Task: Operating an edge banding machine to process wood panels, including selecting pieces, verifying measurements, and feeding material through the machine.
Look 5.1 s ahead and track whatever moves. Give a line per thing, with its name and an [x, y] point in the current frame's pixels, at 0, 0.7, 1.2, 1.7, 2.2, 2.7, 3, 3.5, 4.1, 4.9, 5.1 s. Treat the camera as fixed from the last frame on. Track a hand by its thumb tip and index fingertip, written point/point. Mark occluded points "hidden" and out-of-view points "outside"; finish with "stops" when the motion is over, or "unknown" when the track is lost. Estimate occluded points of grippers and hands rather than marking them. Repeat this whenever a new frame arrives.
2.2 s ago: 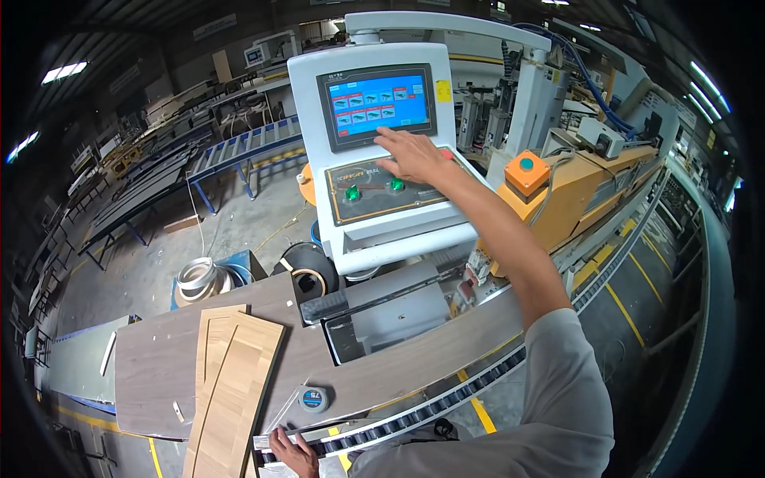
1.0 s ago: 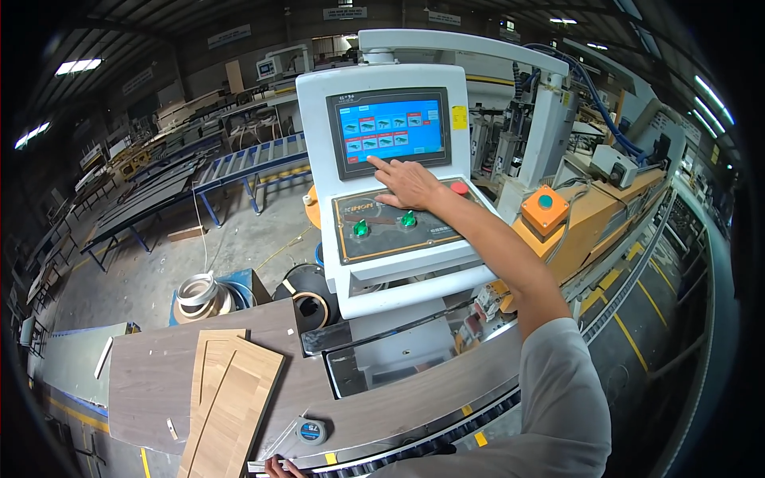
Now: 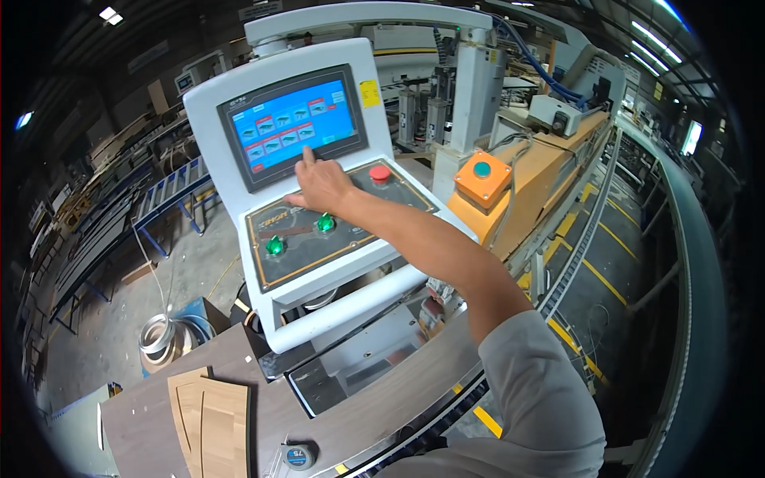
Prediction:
right hand: [290, 201]/[309, 172] [294, 204]/[310, 176] [294, 201]/[315, 173] [289, 204]/[309, 173] [287, 203]/[306, 171] [289, 204]/[309, 170] [288, 203]/[309, 172] [284, 202]/[303, 174] [296, 202]/[315, 175] [255, 180]/[272, 148] [279, 139]/[301, 127]

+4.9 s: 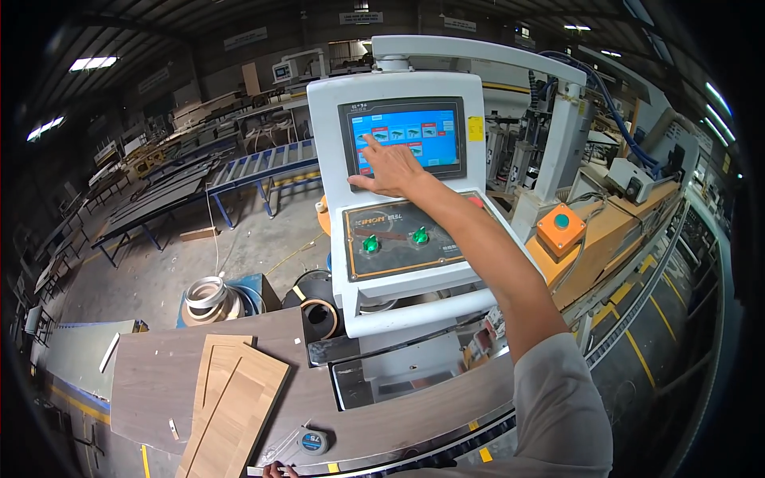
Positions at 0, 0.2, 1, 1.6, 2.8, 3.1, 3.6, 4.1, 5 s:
light wood cabinet door panel: [237, 415] [237, 415] [237, 415] [237, 415] [240, 447] [238, 448] [239, 449] [233, 455] [320, 470]
blue and grey tape measure: [313, 441] [313, 441] [313, 441] [313, 441] [248, 416] [191, 402] [176, 397] stops
left hand: [289, 467]/[279, 463] [290, 466]/[279, 461] [293, 463]/[279, 457] outside/[207, 475] outside outside outside outside outside
right hand: [354, 179]/[374, 155] [390, 148]/[408, 143] [432, 424]/[433, 421] [330, 462]/[346, 440] [238, 432]/[252, 410] [192, 417]/[196, 396] [181, 409]/[181, 386] [271, 476]/[276, 471] outside

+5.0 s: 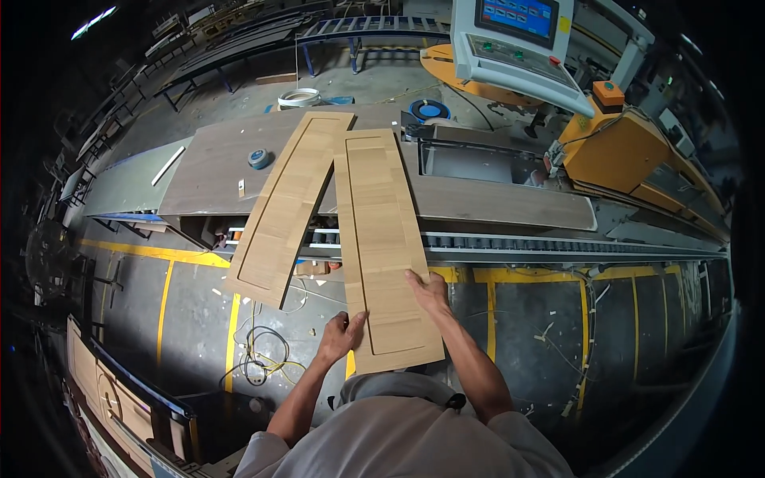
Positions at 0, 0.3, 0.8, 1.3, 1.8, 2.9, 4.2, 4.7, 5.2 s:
light wood cabinet door panel: [382, 237] [422, 239] [484, 272] [522, 261] [530, 249] [551, 249] [599, 263] [616, 261] [624, 265]
left hand: [366, 314]/[352, 327] [405, 306]/[385, 277] [458, 281]/[448, 254] [504, 256]/[495, 236] [512, 215]/[502, 193] [535, 215]/[527, 193] [588, 221]/[582, 202] [605, 226]/[601, 207] [618, 227]/[608, 212]
right hand: [410, 272]/[418, 277] [460, 284]/[464, 284] [516, 333]/[516, 337] [555, 312]/[549, 321] [559, 306]/[555, 317] [579, 301]/[575, 310] [624, 292]/[620, 300] [637, 293]/[632, 302] [647, 291]/[642, 299]

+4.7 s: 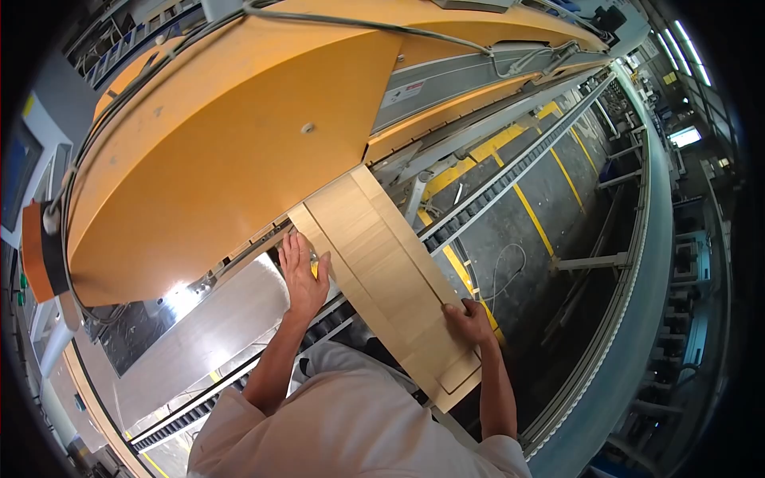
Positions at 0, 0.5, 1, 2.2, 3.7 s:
light wood cabinet door panel: [388, 275] [423, 249] [453, 227] [513, 178] [552, 143]
left hand: [326, 257]/[301, 234] [364, 222]/[337, 204] [395, 193]/[369, 177] [469, 156]/[447, 141] [517, 121]/[500, 110]
right hand: [448, 307]/[451, 310] [476, 277]/[477, 279] [501, 253]/[505, 248] [547, 207]/[550, 203] [559, 152]/[562, 145]

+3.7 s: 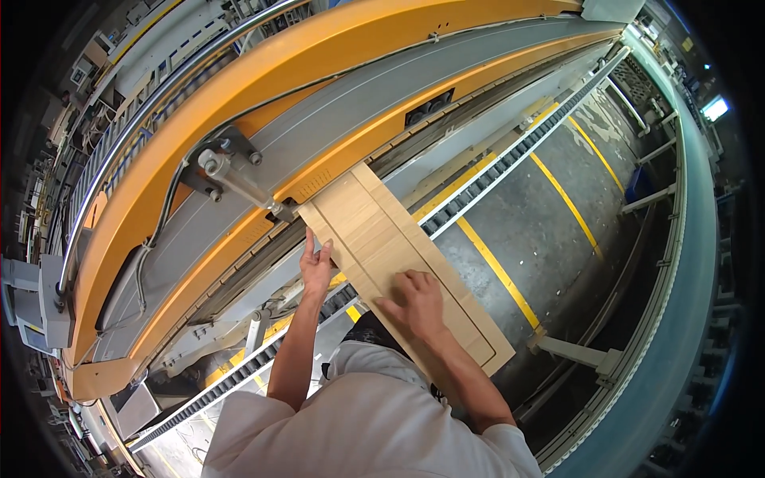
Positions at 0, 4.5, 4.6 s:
light wood cabinet door panel: [399, 265] [582, 121] [582, 121]
left hand: [329, 244]/[307, 230] [442, 16]/outside [485, 38]/[466, 22]
right hand: [386, 298]/[401, 277] [571, 162]/[577, 157] [579, 175]/[585, 171]

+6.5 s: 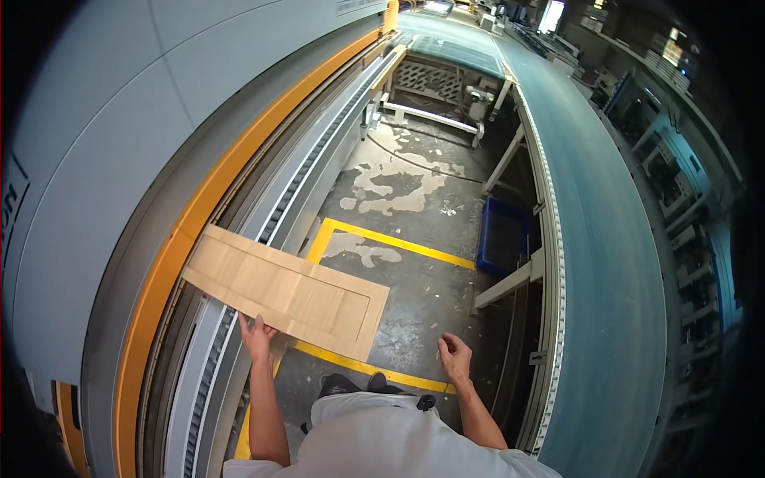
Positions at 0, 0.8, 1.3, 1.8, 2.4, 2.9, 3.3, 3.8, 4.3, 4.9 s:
light wood cabinet door panel: [287, 292] [313, 242] [325, 217] [325, 198] [339, 179] [347, 162] [347, 154] [356, 144] [368, 128] [371, 117]
left hand: [259, 316]/[240, 309] [294, 257]/[272, 257] [307, 220]/[286, 224] [324, 200]/[303, 205] [346, 167]/[327, 173] [353, 152]/[336, 157] [356, 139]/[342, 144] [366, 125]/[353, 129] [378, 113]/[367, 118] [383, 99]/[373, 102]
right hand: [441, 340]/[444, 335] [427, 234]/[431, 232] [414, 205]/[413, 206] [411, 182]/[410, 187] [421, 159]/[420, 164] [426, 142]/[424, 148] [440, 131]/[436, 136] [433, 115]/[430, 120] [429, 105]/[425, 110] [440, 96]/[436, 100]

